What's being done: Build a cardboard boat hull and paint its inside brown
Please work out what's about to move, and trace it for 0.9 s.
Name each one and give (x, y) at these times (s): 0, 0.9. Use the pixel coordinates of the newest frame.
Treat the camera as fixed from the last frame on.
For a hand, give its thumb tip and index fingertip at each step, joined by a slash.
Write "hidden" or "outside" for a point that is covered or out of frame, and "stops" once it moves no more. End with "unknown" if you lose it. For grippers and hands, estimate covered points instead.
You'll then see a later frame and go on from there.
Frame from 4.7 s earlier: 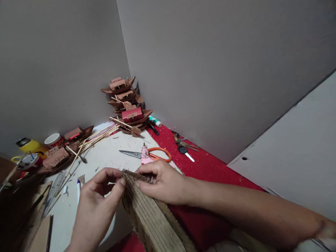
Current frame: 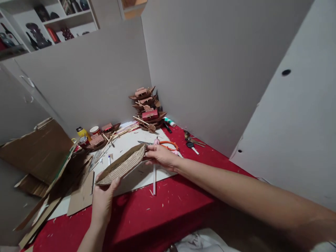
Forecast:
cardboard boat hull: (121, 167) (132, 173)
pink hot glue gun: (158, 143) (161, 151)
left hand: (118, 176)/(111, 169) (122, 161)/(122, 161)
right hand: (145, 156)/(140, 153) (164, 154)/(163, 150)

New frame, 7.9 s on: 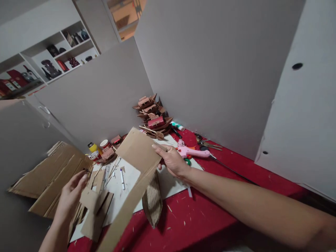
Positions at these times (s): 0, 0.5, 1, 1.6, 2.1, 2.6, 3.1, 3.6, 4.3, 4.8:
pink hot glue gun: (190, 151) (190, 151) (190, 151) (188, 148) (196, 149) (214, 154) stops
scissors with orange and green handles: (187, 161) (187, 161) (187, 161) (187, 161) (187, 161) (172, 154) (175, 148) (165, 173) outside outside
cardboard piece with wide rectangular panel: (138, 149) (131, 146) (131, 178) (106, 170) (108, 175) (103, 175) (103, 175) (119, 186) outside outside
left hand: (89, 176)/(89, 173) (124, 154)/(121, 153) (109, 165)/(109, 159) (106, 168)/(105, 164) (107, 172)/(107, 166) (101, 171)/(100, 166) (100, 173)/(98, 169) (117, 181)/(116, 172) outside unknown
right hand: (152, 145)/(153, 153) (149, 154)/(149, 161) (144, 163)/(151, 168) (192, 146)/(192, 145) (202, 151)/(196, 149) (180, 159)/(180, 156) (171, 156)/(177, 153) (152, 189)/(158, 182) outside outside

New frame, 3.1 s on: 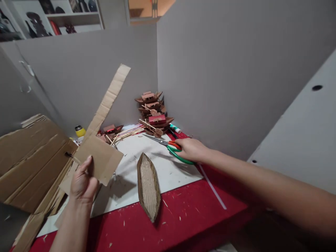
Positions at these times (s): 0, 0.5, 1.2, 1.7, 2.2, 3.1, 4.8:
scissors with orange and green handles: (171, 146) (166, 169) outside outside outside (185, 180) hidden
cardboard piece with wide rectangular panel: (99, 159) (126, 172) outside outside outside hidden hidden
long narrow cardboard strip: hidden hidden hidden hidden outside (165, 151) hidden
left hand: (92, 157)/(90, 153) (117, 167)/(114, 158) outside unknown
right hand: (171, 152)/(175, 150) (162, 179)/(162, 174) outside outside outside (170, 179)/(187, 197) unknown

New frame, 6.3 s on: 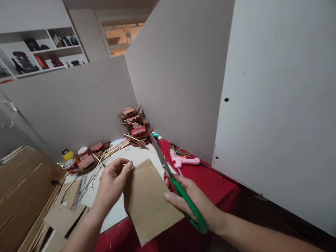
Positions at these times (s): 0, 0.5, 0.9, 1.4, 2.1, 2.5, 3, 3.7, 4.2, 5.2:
scissors with orange and green handles: (174, 181) (157, 156) (138, 164) (134, 165) (139, 166) stops
cardboard piece with wide rectangular panel: (150, 201) (110, 172) (94, 177) (84, 183) (114, 171) (113, 191) (114, 192) (120, 200) (128, 191) (140, 194)
left hand: (132, 163)/(133, 168) (109, 170)/(107, 165) (93, 176)/(91, 172) (90, 186)/(87, 177) (93, 186)/(85, 172) (103, 186)/(104, 175) (105, 186)/(105, 176) (113, 185)/(119, 180) (128, 196)/(131, 183) unknown
right hand: (162, 194)/(166, 190) (146, 165)/(152, 166) (130, 170)/(133, 171) (128, 167)/(129, 165) (127, 179)/(131, 188) (127, 194)/(127, 209) (127, 201)/(130, 214) (128, 217)/(134, 227) (134, 215)/(137, 223) (139, 216)/(145, 225)

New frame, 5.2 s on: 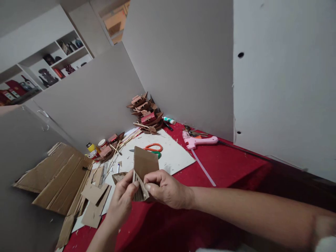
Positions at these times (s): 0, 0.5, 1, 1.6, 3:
cardboard piece with wide rectangular panel: (144, 172) (143, 156) (143, 161) (138, 163) (121, 144)
thin brown paper liner: hidden hidden hidden (150, 158) (143, 148)
right hand: (144, 188)/(150, 195) (140, 172)/(147, 177) (140, 174)/(151, 179) (148, 167)/(159, 178) (150, 148)/(155, 159)

